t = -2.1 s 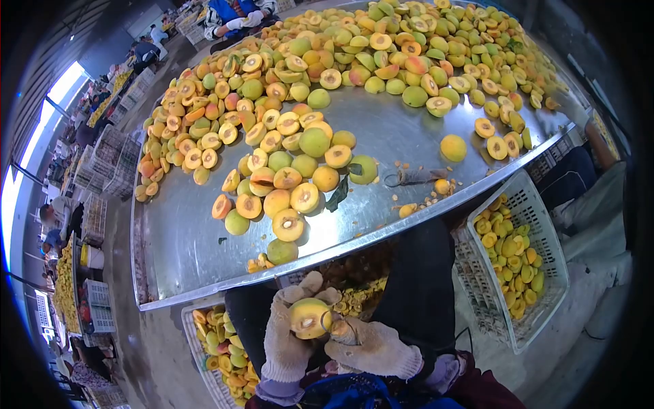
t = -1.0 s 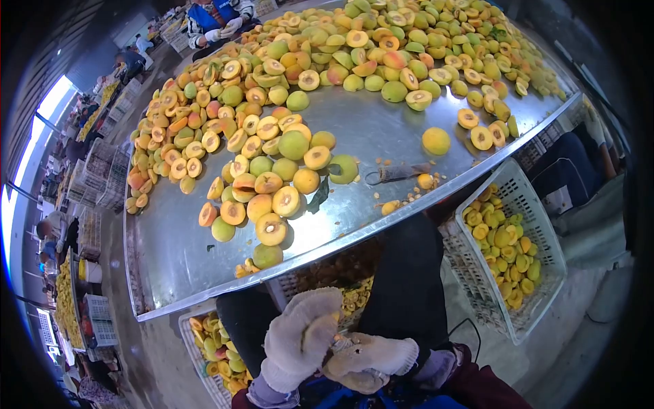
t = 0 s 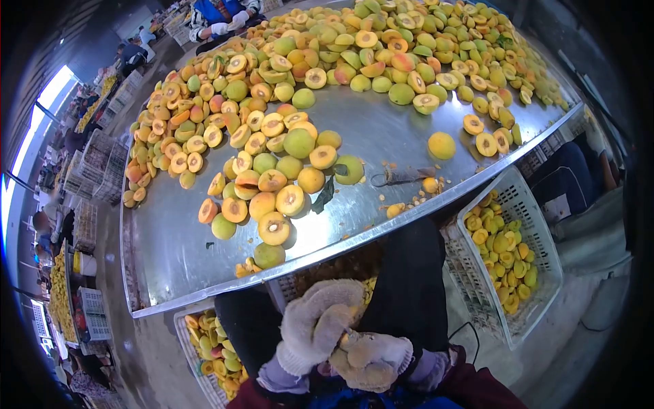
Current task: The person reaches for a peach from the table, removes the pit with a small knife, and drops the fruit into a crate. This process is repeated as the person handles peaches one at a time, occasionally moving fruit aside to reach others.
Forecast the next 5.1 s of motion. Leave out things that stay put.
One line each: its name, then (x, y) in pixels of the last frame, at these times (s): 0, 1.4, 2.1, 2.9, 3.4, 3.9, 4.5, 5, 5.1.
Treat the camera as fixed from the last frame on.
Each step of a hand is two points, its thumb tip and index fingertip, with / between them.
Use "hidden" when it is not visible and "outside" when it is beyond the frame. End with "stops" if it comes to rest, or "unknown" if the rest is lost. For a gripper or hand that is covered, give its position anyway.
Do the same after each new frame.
small pitting knife: (343, 340) (319, 319) (329, 318) (342, 332) (340, 341) (336, 344) (329, 347) (320, 321) (322, 320)
yellow peach half: (274, 228) (281, 228) (309, 308) (329, 315) (324, 322) (323, 317) (316, 307) hidden hidden
left hand: (335, 302)/(348, 291) (289, 232)/(266, 224) (285, 298)/(299, 281) (338, 318)/(325, 288) (340, 319)/(339, 303) (344, 307)/(341, 291) (291, 275)/(323, 281) (227, 314)/(220, 304) (258, 282)/(252, 268)
right hand: (348, 354)/(351, 371) (317, 345)/(314, 340) (316, 350)/(328, 327) (334, 357)/(340, 370) (338, 354)/(345, 373) (346, 349)/(345, 366) (351, 367)/(349, 379) (320, 344)/(325, 348) (319, 341)/(324, 345)

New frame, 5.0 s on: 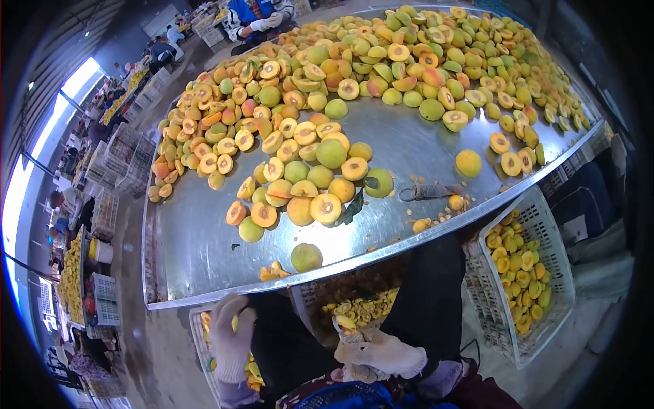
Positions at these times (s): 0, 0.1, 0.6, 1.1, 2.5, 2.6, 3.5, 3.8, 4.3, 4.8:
small pitting knife: (342, 328) (344, 328) (340, 327) (340, 333) (358, 339) (359, 341) (361, 338) (361, 336) hidden hidden
green-skinned peach half: (307, 258) (307, 258) (299, 236) (307, 297) (352, 323) (353, 322) (350, 318) (349, 317) (360, 327) (360, 322)
left hand: (249, 315)/(243, 305) (284, 287)/(279, 273) (306, 250)/(289, 224) (314, 294)/(309, 279) (358, 336)/(345, 298) (356, 329)/(350, 296) (377, 321)/(374, 294) (363, 322)/(361, 297) (374, 312)/(374, 293) (378, 320)/(381, 299)
right hand: (340, 350)/(344, 355) (340, 348)/(344, 351) (333, 347)/(342, 336) (339, 360)/(343, 339) (349, 358)/(348, 367) (348, 363)/(353, 373) (363, 356)/(349, 361) (356, 356)/(342, 361) (365, 369)/(350, 363) (365, 371)/(350, 370)

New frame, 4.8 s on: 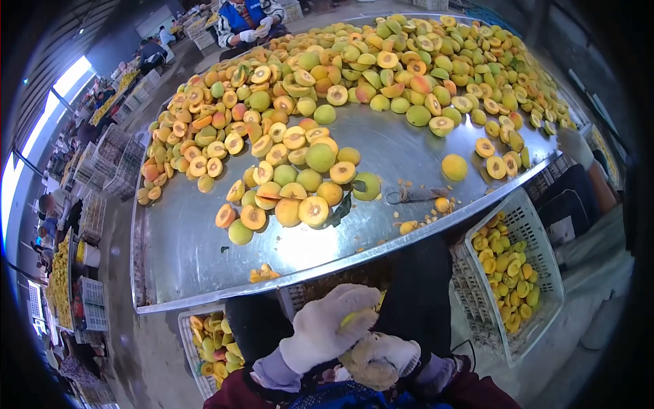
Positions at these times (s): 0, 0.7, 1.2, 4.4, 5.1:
small pitting knife: hidden (365, 335) (357, 334) hidden (302, 363)
green-skinned peach half: (352, 320) (371, 323) (264, 317) hidden hidden
left hand: (369, 317)/(371, 297) (350, 307)/(378, 301) (241, 302)/(258, 292) unknown
right hand: (358, 369)/(343, 369) (371, 353)/(366, 371) (358, 365)/(357, 369) unknown

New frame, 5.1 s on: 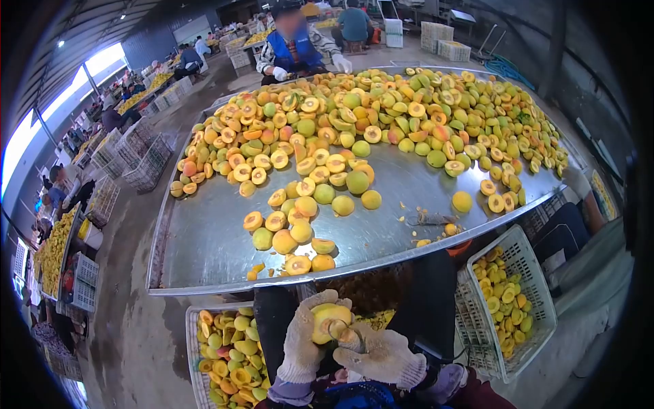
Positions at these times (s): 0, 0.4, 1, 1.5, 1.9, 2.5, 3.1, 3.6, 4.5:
small pitting knife: (343, 333) (353, 338) (357, 345) hidden hidden hidden hidden (367, 320) (344, 351)
yellow-green peach half: (329, 322) (340, 321) (346, 327) (353, 319) (365, 310) (386, 300) (392, 312) (275, 322) hidden
left hand: (301, 311)/(330, 296) (341, 324)/(339, 298) (361, 315)/(359, 305) (367, 313)/(357, 298) (378, 300)/(371, 285) (389, 289)/(386, 283) (378, 282)/(393, 291) (256, 312)/(268, 305) (333, 357)/(328, 335)
right hand: (333, 355)/(348, 336) (339, 360)/(343, 350) (356, 357)/(350, 368) (355, 349)/(364, 364) (370, 336)/(378, 355) (376, 336)/(361, 348) (390, 341)/(384, 352) (369, 344)/(367, 351) (343, 370)/(343, 366)

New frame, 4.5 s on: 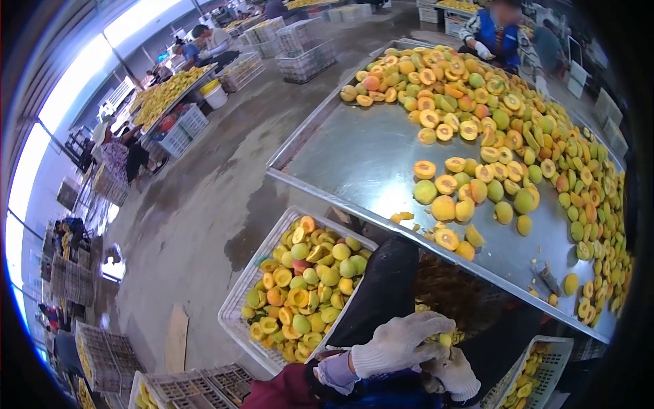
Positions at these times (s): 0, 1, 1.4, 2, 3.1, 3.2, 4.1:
small pitting knife: (439, 346) (460, 325) (484, 317) (487, 322) (500, 331) (502, 330) (478, 338)
yellow-orange peach half: (475, 235) (475, 235) (478, 228) (485, 294) (507, 320) (513, 320) (493, 325)
left hand: (442, 348)/(450, 324) (474, 300)/(476, 284) (490, 248)/(479, 230) (497, 271)/(498, 275) (522, 317)/(517, 299) (528, 314)/(524, 296) (514, 307)/(505, 313)
right hand: (425, 362)/(426, 358) (455, 340)/(459, 330) (484, 332)/(477, 323) (486, 335)/(483, 322) (499, 342)/(478, 355) (501, 341)/(481, 354) (480, 350)/(461, 349)

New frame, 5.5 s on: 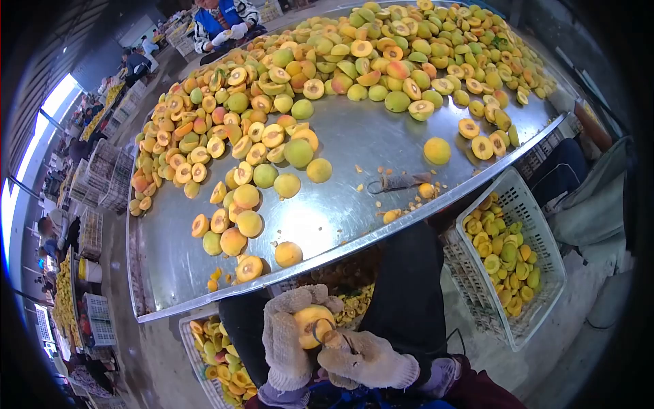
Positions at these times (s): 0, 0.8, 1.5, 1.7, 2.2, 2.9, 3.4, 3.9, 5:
small pitting knife: (328, 334) (335, 331) (330, 331) (337, 335) (352, 339) (321, 351) (313, 323) (323, 315) (323, 325)
yellow-orange peach half: (314, 325) (330, 321) (326, 322) (333, 323) (320, 324) (305, 326) hidden hidden hidden
orange peach half: (288, 255) (288, 255) (288, 255) (288, 255) (288, 255) (288, 255) (288, 254) (281, 255) (316, 315)
left hand: (277, 318)/(304, 296) (318, 322)/(323, 299) (296, 325)/(315, 299) (313, 326)/(323, 302) (349, 328)/(357, 313) (275, 300)/(303, 301) (276, 268)/(274, 252) (265, 238)/(282, 233) (305, 289)/(328, 286)
right hand: (319, 356)/(319, 360) (333, 348)/(333, 365) (324, 349)/(324, 343) (329, 351)/(329, 369) (352, 342)/(359, 375) (333, 359)/(341, 381) (315, 336)/(321, 356) (320, 333)/(321, 339) (316, 345)/(325, 352)

